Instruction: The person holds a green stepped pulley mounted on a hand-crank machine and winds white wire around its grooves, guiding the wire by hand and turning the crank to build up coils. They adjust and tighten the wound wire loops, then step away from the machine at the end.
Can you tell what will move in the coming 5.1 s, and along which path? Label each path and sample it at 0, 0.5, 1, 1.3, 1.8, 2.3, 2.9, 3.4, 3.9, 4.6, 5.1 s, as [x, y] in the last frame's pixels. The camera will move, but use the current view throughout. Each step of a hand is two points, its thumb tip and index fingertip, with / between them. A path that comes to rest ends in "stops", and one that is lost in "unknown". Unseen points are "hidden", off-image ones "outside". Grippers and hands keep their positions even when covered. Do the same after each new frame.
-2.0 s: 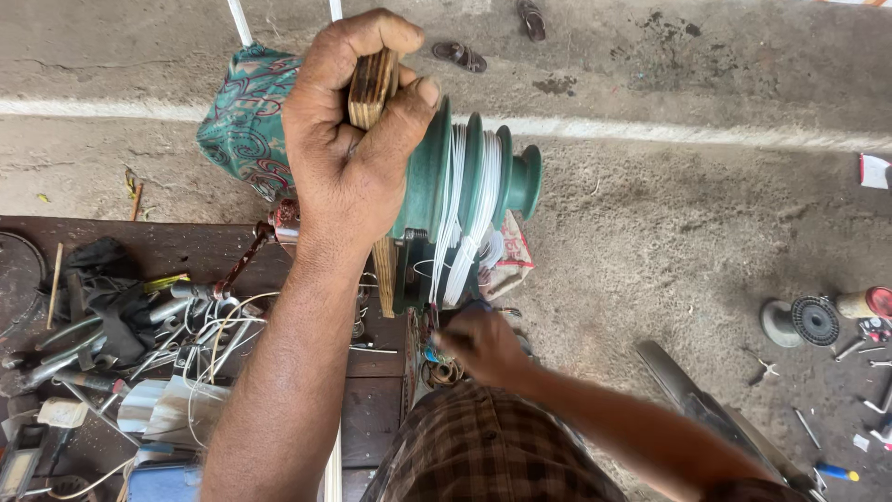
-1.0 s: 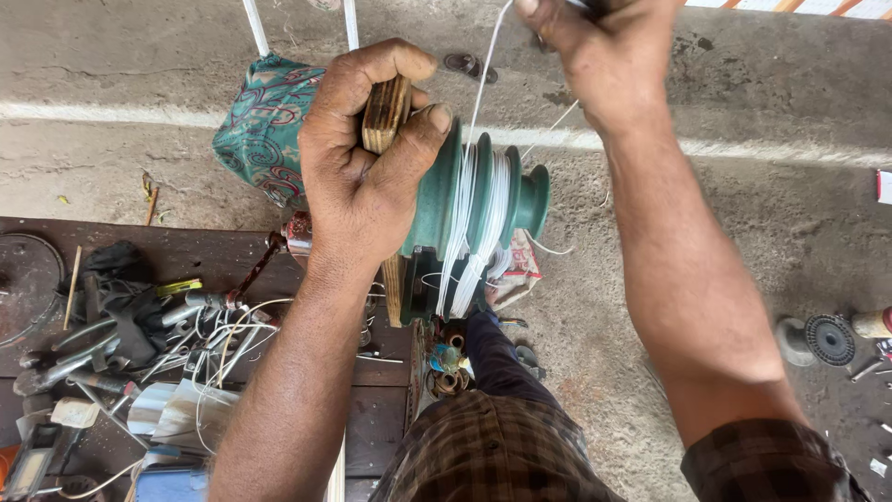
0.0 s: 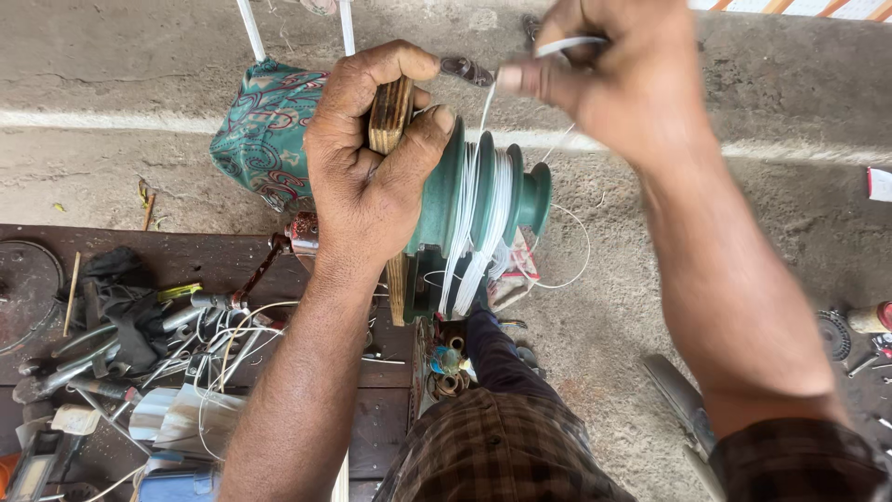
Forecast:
right hand: [523, 71]/[556, 71] [442, 359]/[455, 366] [511, 64]/[536, 69] [463, 309]/[463, 293] [531, 109]/[554, 122] [443, 356]/[460, 365] [458, 202]/[466, 208] [503, 221]/[519, 233] [444, 314]/[468, 301] [480, 208]/[476, 203] [494, 226]/[535, 236]

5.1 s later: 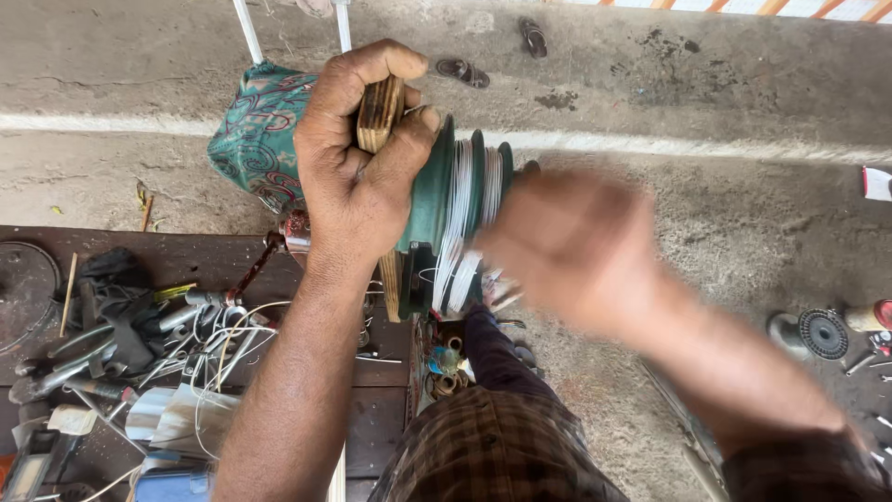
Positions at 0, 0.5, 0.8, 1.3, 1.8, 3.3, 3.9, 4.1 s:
right hand: [487, 223]/[528, 233] [454, 335]/[468, 331] [481, 263]/[490, 271] [450, 325]/[460, 328] [512, 90]/[516, 98] [495, 112]/[529, 113] [452, 355]/[470, 359] [495, 129]/[534, 130]

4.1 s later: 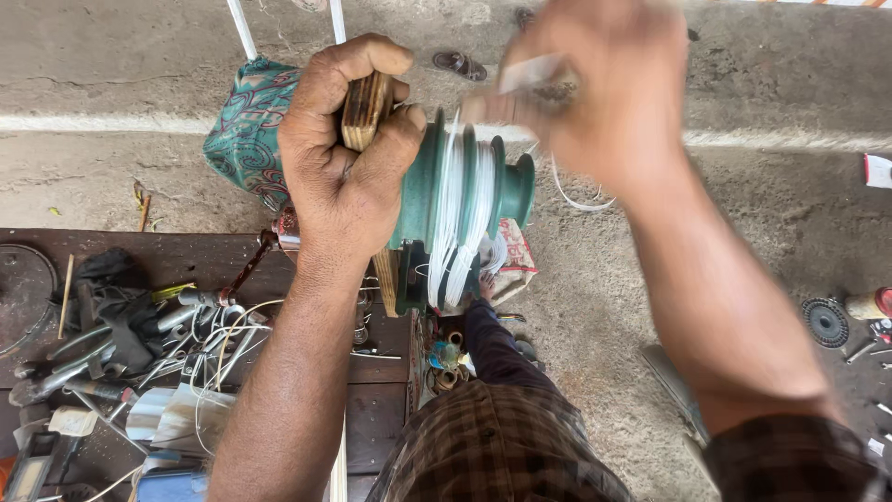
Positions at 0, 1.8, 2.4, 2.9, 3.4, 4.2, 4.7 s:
right hand: [489, 121]/[529, 122] [463, 218]/[458, 209] [495, 92]/[518, 97] [440, 365]/[458, 372] [487, 198]/[482, 183] [486, 166]/[473, 167] [469, 241]/[509, 238]

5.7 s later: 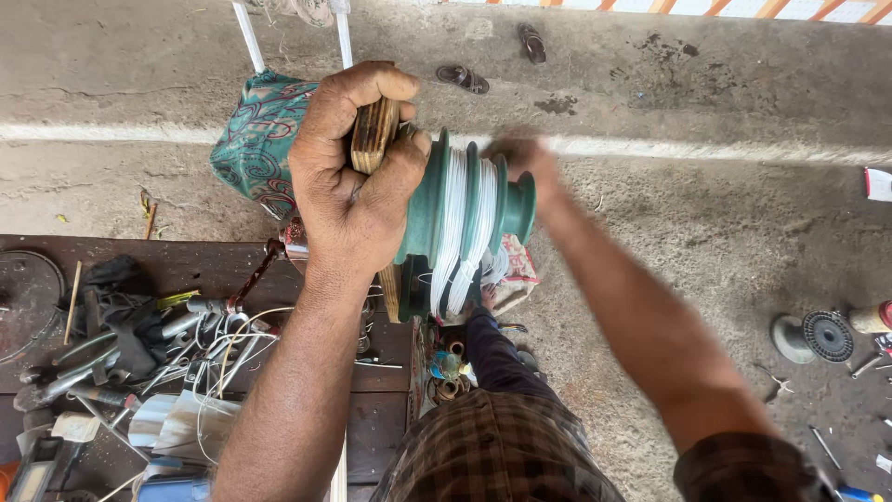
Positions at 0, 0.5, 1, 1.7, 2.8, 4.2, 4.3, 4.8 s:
right hand: [483, 157]/[479, 154] [488, 267]/[507, 281] [445, 341]/[464, 339] [456, 293]/[455, 289] [458, 344]/[483, 349] [447, 336]/[457, 344] [445, 358]/[464, 369] [483, 257]/[479, 212]

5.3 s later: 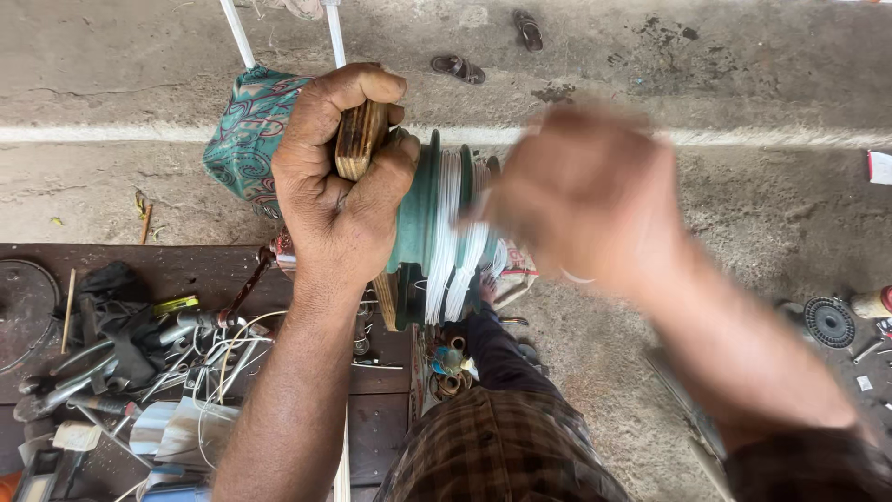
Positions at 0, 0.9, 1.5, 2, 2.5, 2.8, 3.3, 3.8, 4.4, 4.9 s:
green stepped pulley on wooden board: [428, 213] [429, 215] [426, 215] [431, 216] [431, 216] [432, 212] [428, 217] [425, 217] [379, 216] [406, 205]
left hand: [404, 145]/[392, 104] [407, 155]/[394, 113] [407, 158]/[392, 112] [405, 162]/[392, 122] [403, 162]/[391, 122] [406, 165]/[394, 125] [408, 172]/[396, 130] [409, 155]/[398, 117] [450, 285]/[348, 157] [437, 293]/[369, 213]
right hand: [486, 221]/[520, 210] [473, 116]/[487, 123] [487, 283]/[509, 279] [444, 347]/[457, 353] [468, 135]/[484, 141] [447, 370]/[460, 372] [472, 189]/[475, 185] [462, 304]/[491, 312] [474, 223]/[509, 197] [464, 148]/[473, 142]

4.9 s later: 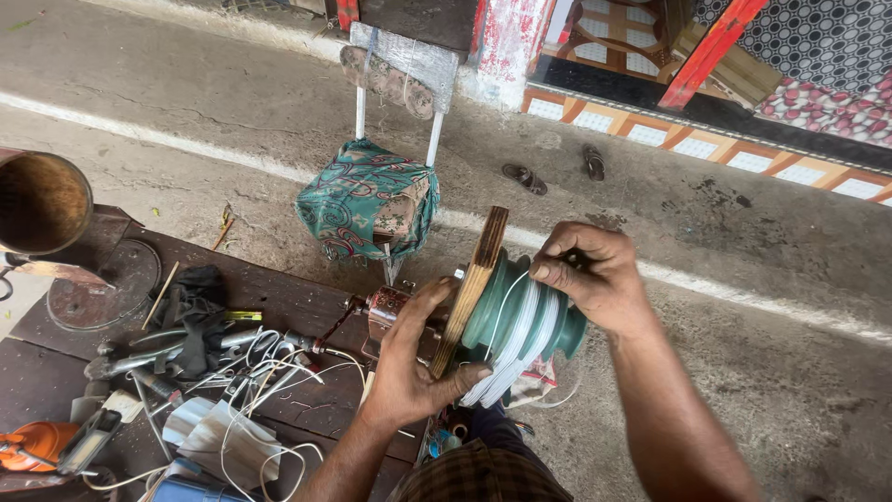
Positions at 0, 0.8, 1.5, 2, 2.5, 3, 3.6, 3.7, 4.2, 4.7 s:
white wire: [517, 332] [512, 339] [547, 326] [531, 333] [499, 332] [498, 313] [509, 325] [497, 354] [509, 299] [512, 311]
left hand: [485, 376]/[449, 294] [486, 395]/[481, 381] [493, 378]/[490, 374] [493, 398]/[484, 382] [466, 398]/[467, 397] [428, 402]/[433, 394] [383, 439]/[381, 431] [388, 427]/[387, 420] [390, 456]/[385, 448] [473, 293]/[454, 233]
right hand: [538, 267]/[546, 263] [540, 276]/[545, 274] [573, 267]/[577, 269] [566, 263]/[573, 256] [561, 293]/[519, 272] [485, 349]/[474, 342] [477, 378]/[513, 400] [510, 302]/[546, 319] [502, 358]/[497, 371] [463, 392]/[491, 402]

